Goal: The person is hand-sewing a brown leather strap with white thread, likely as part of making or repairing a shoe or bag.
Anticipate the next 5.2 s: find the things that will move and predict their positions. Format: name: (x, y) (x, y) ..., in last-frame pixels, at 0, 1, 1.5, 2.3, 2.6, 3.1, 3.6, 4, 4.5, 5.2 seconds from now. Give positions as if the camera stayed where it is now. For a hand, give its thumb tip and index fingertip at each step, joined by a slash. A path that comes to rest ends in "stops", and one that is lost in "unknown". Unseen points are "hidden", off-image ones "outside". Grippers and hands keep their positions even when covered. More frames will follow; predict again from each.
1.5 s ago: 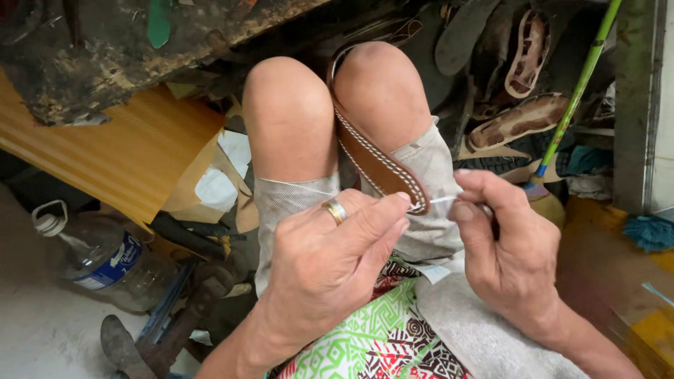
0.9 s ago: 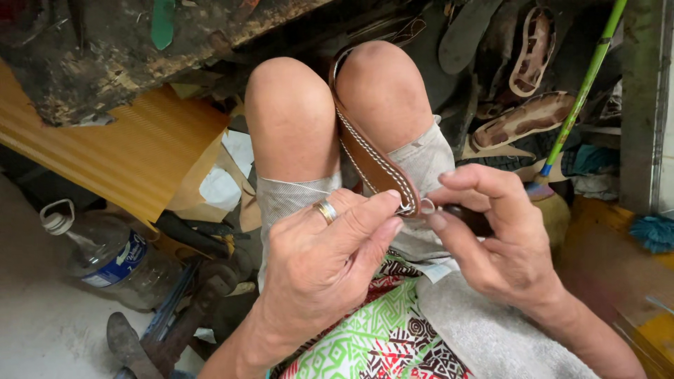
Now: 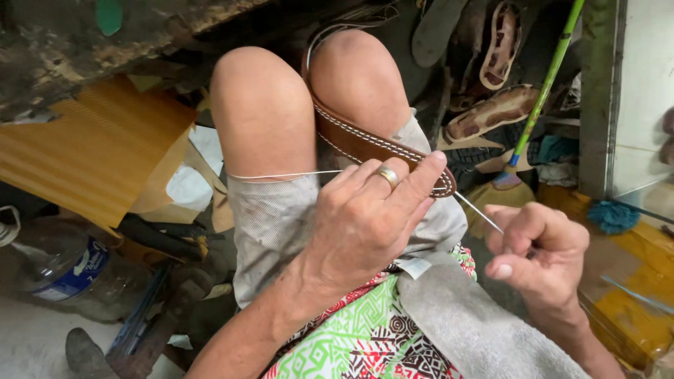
brown leather strap: (353, 139) (309, 165) (304, 144) (277, 164) (277, 165) (280, 167) (303, 159) (310, 133) (329, 123) (374, 137)
wooden-handled stitching awl: (523, 248) (351, 217) (372, 201) (317, 220) hidden hidden hidden hidden (442, 176) hidden
white thread: (474, 210) (249, 191) (257, 191) (224, 192) (222, 193) hidden hidden hidden hidden (341, 97)
left hand: (431, 197)/(439, 155) (300, 236)/(288, 209) (306, 219)/(298, 201) (255, 228)/(235, 207) (255, 227)/(235, 214) (260, 232)/(243, 221) (306, 223)/(300, 197) (340, 204)/(331, 200) (379, 199)/(362, 171) (362, 144)/(356, 90)
right hand: (487, 266)/(517, 261) (338, 239)/(327, 222) (323, 217)/(317, 199) (275, 229)/(263, 218) (284, 219)/(265, 213) (293, 216)/(271, 210) (350, 221)/(327, 192) (381, 193)/(364, 176) (397, 164)/(402, 162) (431, 155)/(417, 143)

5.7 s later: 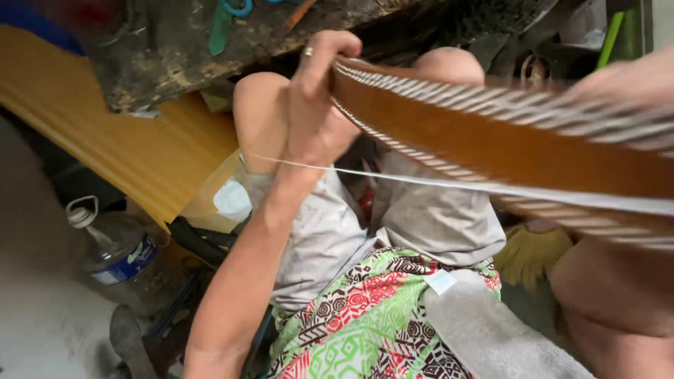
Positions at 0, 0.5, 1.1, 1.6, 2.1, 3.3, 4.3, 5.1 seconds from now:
brown leather strap: (442, 128) (346, 119) (281, 273) (287, 295) (320, 298) (308, 311) (306, 327) (366, 283)
white thread: (421, 180) (298, 89) (343, 136) (345, 138) (359, 145) (334, 178) hidden (408, 142)
left hand: (349, 87)/(356, 58) (324, 193)/(332, 167) (176, 368)/(178, 292) unknown

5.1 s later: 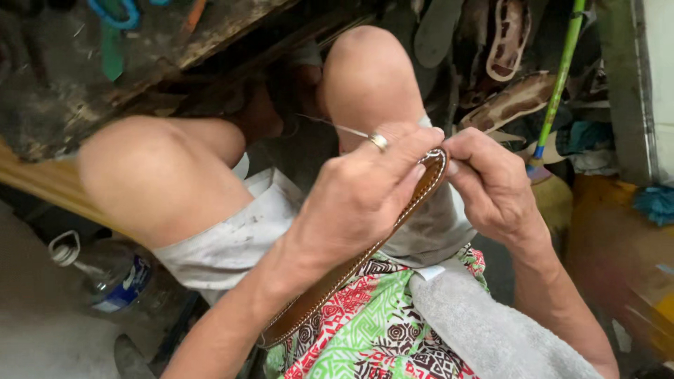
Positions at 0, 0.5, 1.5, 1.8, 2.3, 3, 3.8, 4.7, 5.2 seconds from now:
brown leather strap: (321, 290) (436, 154) (425, 177) (416, 183) (411, 178) (405, 174) (403, 172) (401, 173) (426, 167)
wooden-handled stitching awl: hidden hidden hidden hidden (454, 162) (470, 167) (465, 172) (467, 169) (471, 213)
white thread: (342, 127) (341, 126) (335, 128) (335, 130) (332, 135) (328, 125) (328, 124) (328, 125) (442, 174)
left hand: (410, 166)/(428, 135) (437, 159)/(423, 156) (404, 171)/(427, 159) (423, 183)/(428, 150) (418, 170)/(422, 146) (417, 171)/(418, 135) (417, 165)/(424, 135) (416, 170)/(422, 135) (430, 172)/(424, 140)
right hand: (448, 161)/(443, 159) (455, 155)/(448, 152) (440, 164)/(435, 161) (440, 162)/(434, 156) (446, 165)/(442, 147) (457, 163)/(470, 137) (447, 166)/(460, 141) (445, 162)/(460, 131) (424, 214)/(447, 205)

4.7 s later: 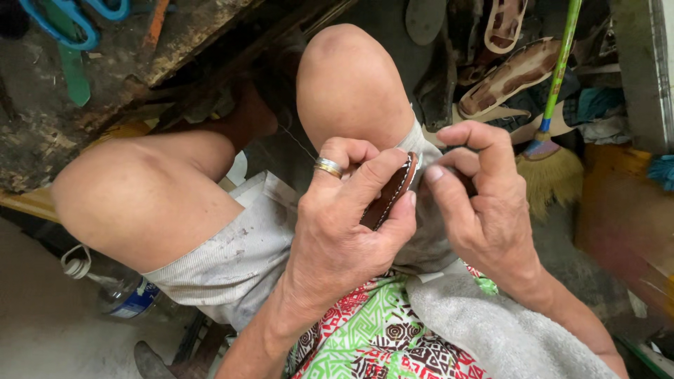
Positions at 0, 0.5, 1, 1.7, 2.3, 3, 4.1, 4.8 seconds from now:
brown leather strap: (388, 198) (413, 190) (294, 293) (363, 223) (380, 194) (407, 186) (392, 179) (394, 175)
wooden-handled stitching awl: (459, 179) (467, 231) (464, 248) (454, 182) (455, 189) (470, 231) (460, 207) (456, 195)
white thread: (303, 149) (432, 194) (435, 209) (381, 201) (307, 161) (433, 194) (419, 194) (419, 190)
left hand: (403, 192)/(406, 156) (419, 195)/(408, 160) (422, 197)/(411, 173) (367, 240)/(343, 207) (404, 205)/(395, 177) (408, 212)/(395, 175) (390, 191)/(390, 174) (389, 189)/(391, 169)
right hand: (435, 174)/(447, 139) (417, 236)/(441, 223) (405, 252)/(450, 252) (406, 189)/(449, 166) (404, 191)/(447, 187) (421, 250)/(448, 221) (429, 216)/(435, 191) (418, 196)/(430, 170)

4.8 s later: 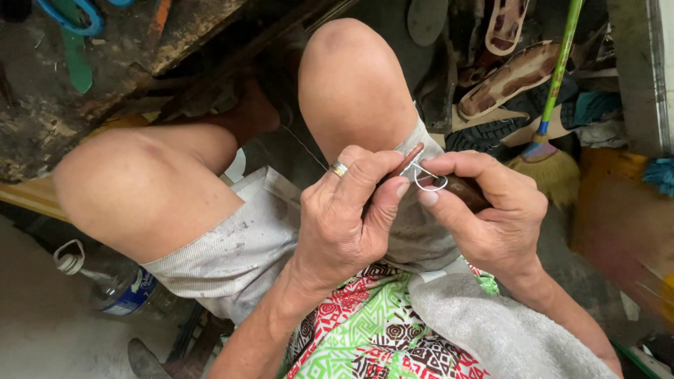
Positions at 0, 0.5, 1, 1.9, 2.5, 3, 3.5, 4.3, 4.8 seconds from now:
brown leather strap: (402, 166) (410, 172) (380, 190) (385, 177) (377, 169) (384, 171) (378, 171) (404, 189) (412, 216)
wooden-handled stitching awl: (461, 189) (459, 187) (465, 179) (456, 177) (439, 169) (444, 163) (437, 163) (452, 172) (470, 189)
white thread: (424, 184) (429, 183) (441, 185) (427, 176) (401, 164) (401, 158) (289, 148) (420, 160) (413, 185)
left hand: (397, 179)/(399, 161) (409, 188)/(409, 156) (410, 205)/(405, 182) (401, 204)/(397, 180) (370, 190)/(370, 166) (378, 194)/(382, 166) (378, 197)/(376, 164) (393, 175)/(385, 171) (396, 184)/(391, 180)
right hand: (423, 191)/(435, 164) (433, 188)/(435, 165) (440, 187)/(441, 168) (435, 186)/(435, 167) (411, 175)/(409, 158) (417, 169)/(412, 150) (407, 164)/(406, 151) (431, 187)/(454, 144) (447, 202)/(479, 157)

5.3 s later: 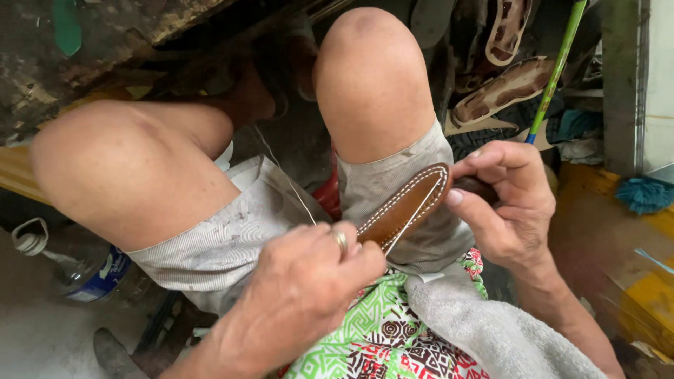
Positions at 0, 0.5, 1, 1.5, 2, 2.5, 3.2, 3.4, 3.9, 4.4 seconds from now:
brown leather strap: (390, 219) (384, 224) (431, 198) (417, 198) (405, 207) (402, 214) (439, 162) (428, 183) (420, 180) (418, 180)
wooden-handled stitching awl: (474, 189) (473, 186) hidden hidden hidden hidden hidden hidden (498, 156) (493, 165)
white thread: (411, 219) (387, 228) (330, 145) (424, 185) (411, 186) (410, 168) (333, 151) (333, 148) (467, 145) (468, 152)
left hand: (354, 259)/(361, 262) (346, 272)/(353, 261) (418, 189)/(444, 173) (398, 208)/(416, 208) (382, 214)/(388, 214) (398, 194)/(418, 179) (417, 199)/(447, 169) (445, 195)/(443, 159) (432, 178)/(442, 133) (432, 178)/(440, 130)
right hand: (452, 193)/(481, 162) (456, 187)/(451, 178) (452, 187)/(449, 185) (450, 186)/(443, 181) (446, 187)/(439, 182) (446, 183)/(440, 180) (462, 163)/(455, 154) (458, 154)/(451, 141) (481, 151)/(480, 128) (474, 161)/(509, 126)

